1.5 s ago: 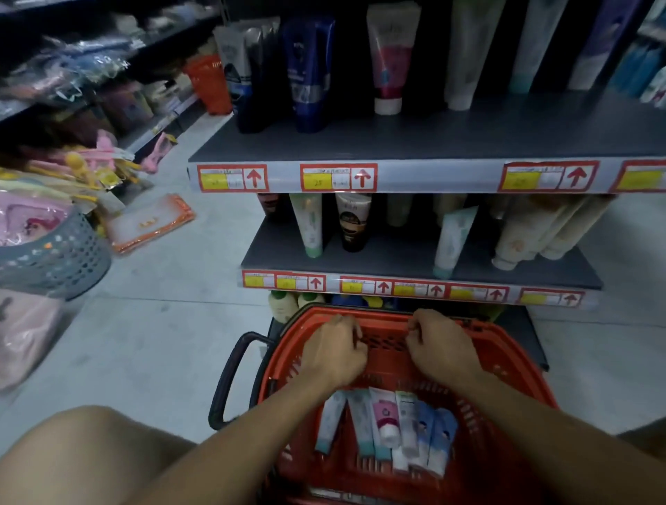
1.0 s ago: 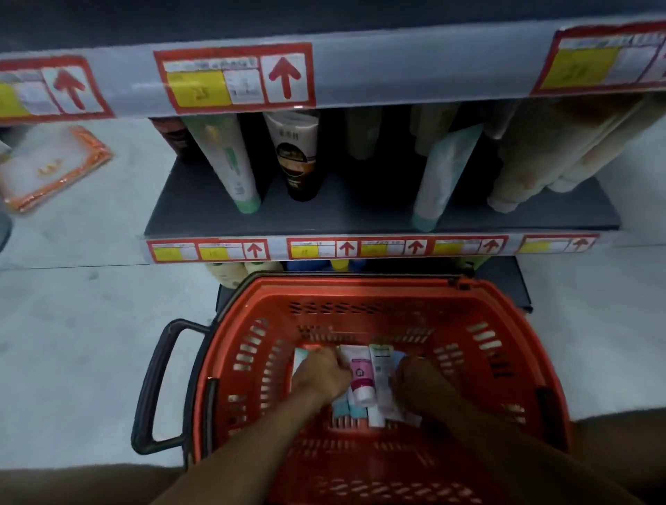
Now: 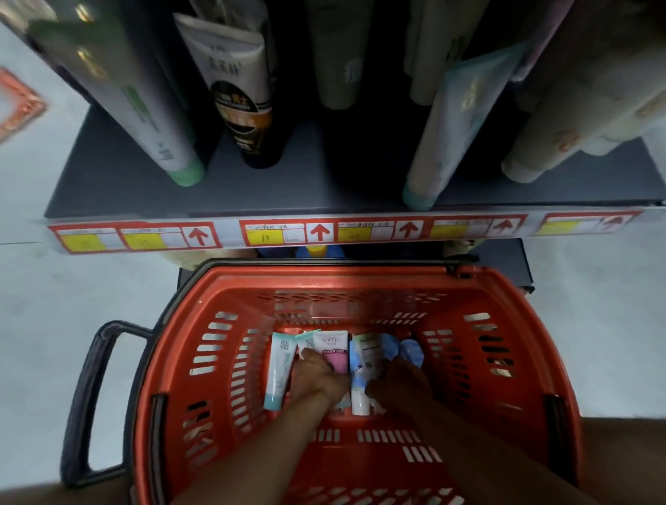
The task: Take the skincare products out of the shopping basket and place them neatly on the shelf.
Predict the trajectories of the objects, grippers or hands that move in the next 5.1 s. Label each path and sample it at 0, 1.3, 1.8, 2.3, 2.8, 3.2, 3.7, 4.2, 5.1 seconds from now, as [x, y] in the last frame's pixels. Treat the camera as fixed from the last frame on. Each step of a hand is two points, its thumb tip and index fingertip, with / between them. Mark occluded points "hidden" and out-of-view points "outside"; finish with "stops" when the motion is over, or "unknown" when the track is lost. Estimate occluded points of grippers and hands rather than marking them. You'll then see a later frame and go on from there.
pink and white Softto tube: [333, 353] [320, 350] hidden hidden hidden hidden hidden hidden hidden
light green and white tube: [368, 359] [495, 332] hidden hidden hidden hidden hidden hidden hidden
left hand: [352, 373]/[311, 357] [386, 369]/[301, 320] unknown
right hand: [372, 387]/[387, 365] [441, 385]/[489, 322] unknown

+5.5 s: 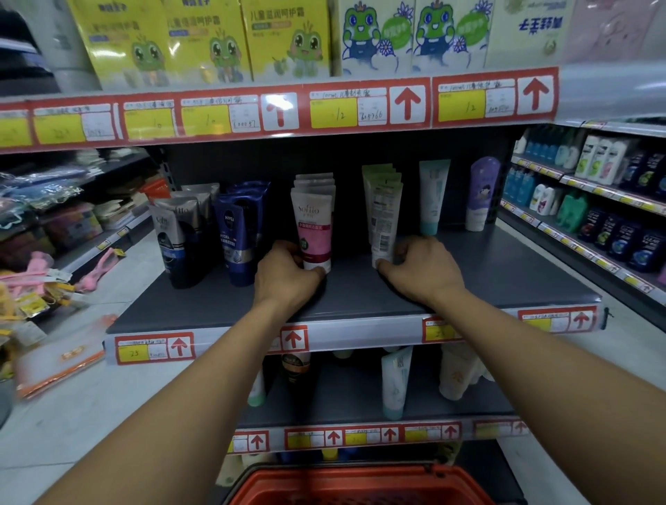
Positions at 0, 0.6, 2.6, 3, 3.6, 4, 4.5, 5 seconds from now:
white tube with teal cap: hidden hidden outside outside outside outside outside [549, 315]
blue cartoon tube: hidden hidden hidden hidden outside outside [455, 460] [564, 269]
left hand: [327, 264]/[302, 251] [307, 314]/[309, 299] outside outside outside outside outside/[381, 488] [508, 343]/[469, 301]
right hand: [377, 261]/[397, 267] [402, 309]/[413, 299] unknown

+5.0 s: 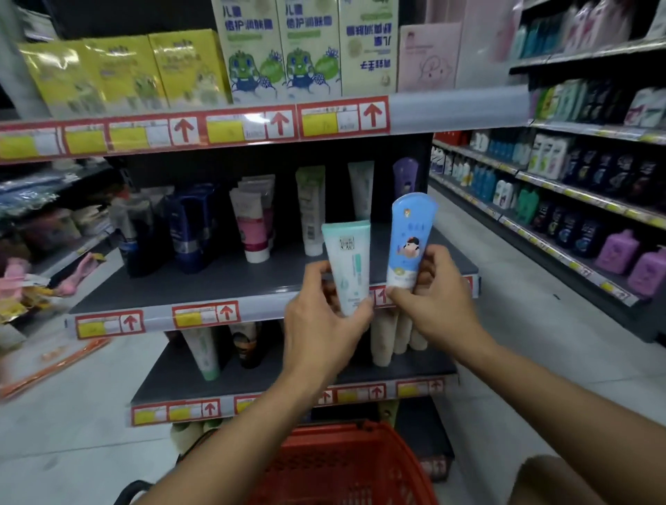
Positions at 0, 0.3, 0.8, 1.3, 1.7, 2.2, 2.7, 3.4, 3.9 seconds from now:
white tube with teal cap: [349, 267] [371, 219] [372, 227] [369, 206] stops
blue cartoon tube: [409, 243] [433, 215] [423, 227] [415, 205] [410, 195] stops
left hand: [371, 300]/[341, 270] [390, 245]/[360, 221] [393, 252]/[363, 232] [382, 234]/[356, 221] [380, 226]/[355, 216] [379, 225]/[357, 221] [378, 224]/[354, 220] [378, 240]/[360, 226] [337, 269]/[329, 261]
right hand: [387, 291]/[407, 259] [415, 256]/[437, 224] [412, 264]/[431, 254] [405, 236]/[420, 231] [401, 222]/[417, 220] [403, 224]/[415, 223] [402, 223]/[416, 220] [401, 235]/[416, 221] [365, 259]/[372, 251]

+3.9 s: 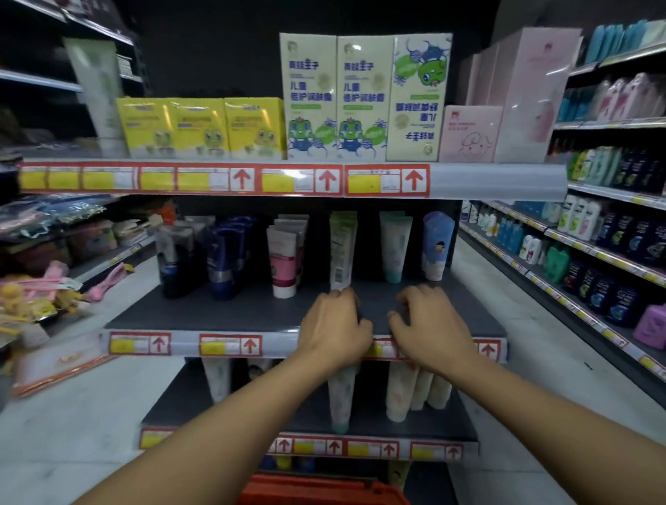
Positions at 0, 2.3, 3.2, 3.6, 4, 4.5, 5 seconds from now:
white tube with teal cap: hidden outside outside [331, 481] [384, 382] [417, 273] [408, 275]
blue cartoon tube: hidden outside outside [390, 484] [456, 387] [485, 275] [468, 280]
left hand: [362, 317]/[355, 307] outside outside outside/[323, 500] [405, 417]/[376, 400] [436, 298]/[403, 281] [421, 310]/[395, 289]
right hand: [391, 311]/[399, 303] outside outside outside [428, 425]/[459, 404] [458, 306]/[489, 291] [453, 314]/[473, 315]

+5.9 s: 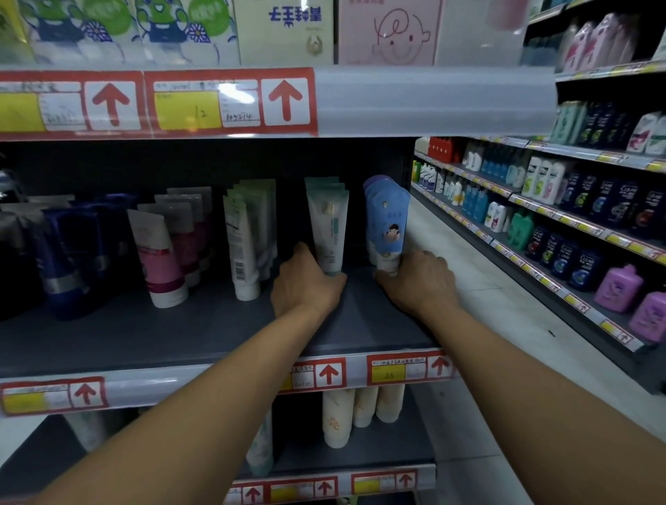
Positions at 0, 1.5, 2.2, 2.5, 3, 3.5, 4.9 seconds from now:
left hand: [345, 272]/[311, 256] [339, 272]/[310, 256] [337, 280]/[302, 258] [327, 297]/[314, 270] [192, 355]/[199, 324] [28, 504]/[35, 473] outside
right hand: [375, 271]/[403, 265] [375, 269]/[401, 262] [381, 272]/[408, 256] [386, 285]/[398, 278] [306, 330]/[315, 319] [122, 488]/[139, 465] unknown

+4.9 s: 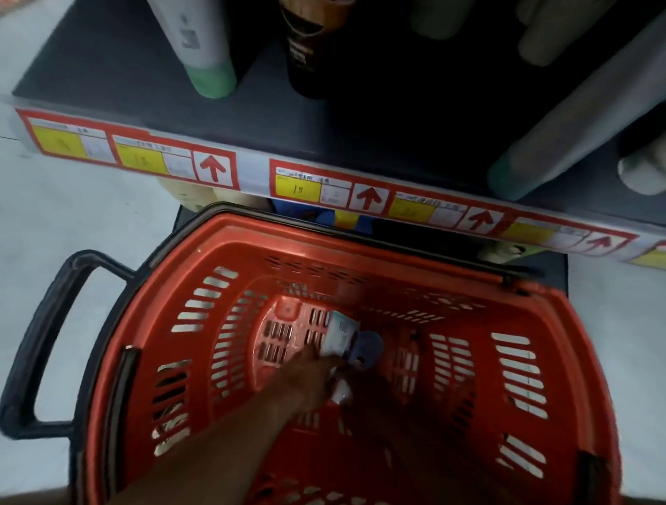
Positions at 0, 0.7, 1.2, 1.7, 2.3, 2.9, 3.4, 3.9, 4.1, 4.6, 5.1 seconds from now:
white tube with teal cap: [338, 337] [311, 325] [352, 360] hidden hidden hidden hidden hidden hidden hidden hidden
left hand: [334, 384]/[346, 360] [318, 367]/[328, 332] [358, 392]/[332, 355] [556, 456]/[509, 353] unknown

